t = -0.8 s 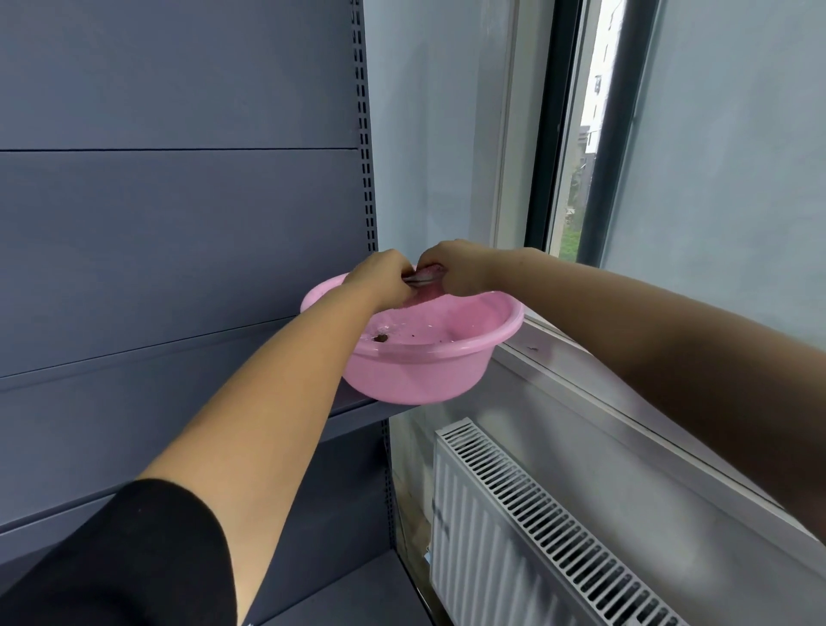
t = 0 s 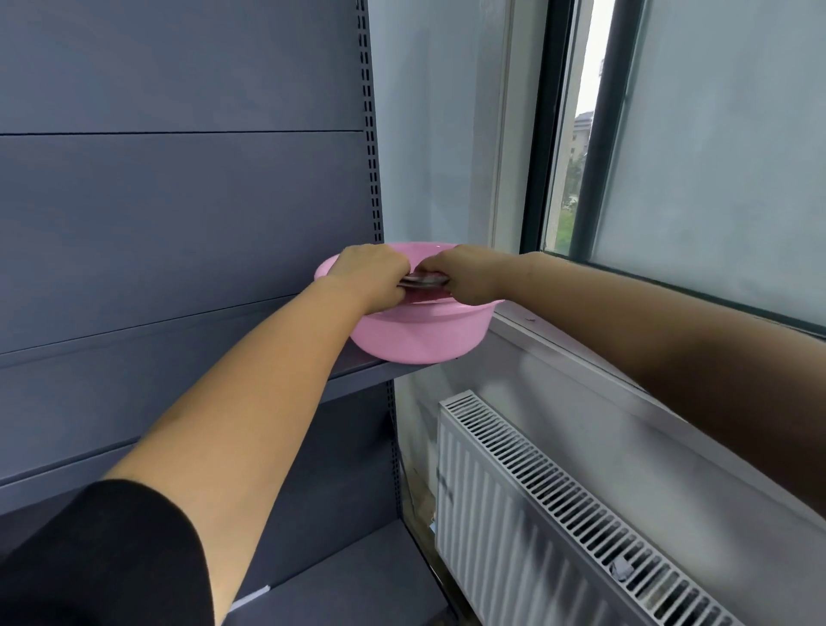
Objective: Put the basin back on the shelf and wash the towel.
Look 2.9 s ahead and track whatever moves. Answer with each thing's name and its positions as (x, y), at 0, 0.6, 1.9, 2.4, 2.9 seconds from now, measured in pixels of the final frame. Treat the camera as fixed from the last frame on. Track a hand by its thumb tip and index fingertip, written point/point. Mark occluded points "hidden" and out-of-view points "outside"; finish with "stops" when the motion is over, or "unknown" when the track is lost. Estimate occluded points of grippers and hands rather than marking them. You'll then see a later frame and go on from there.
pink plastic basin: (416, 310) (413, 303) (392, 295) stops
small wet towel: (422, 281) (416, 302) (397, 283) (391, 286) (393, 272)
left hand: (393, 278)/(388, 278) (385, 296)/(392, 284) (363, 275)/(375, 287) (369, 286)/(371, 289) (374, 278)/(373, 286)
right hand: (448, 280)/(421, 280) (441, 302)/(411, 290) (406, 267)/(384, 278) (395, 288)/(390, 292) (396, 272)/(393, 277)

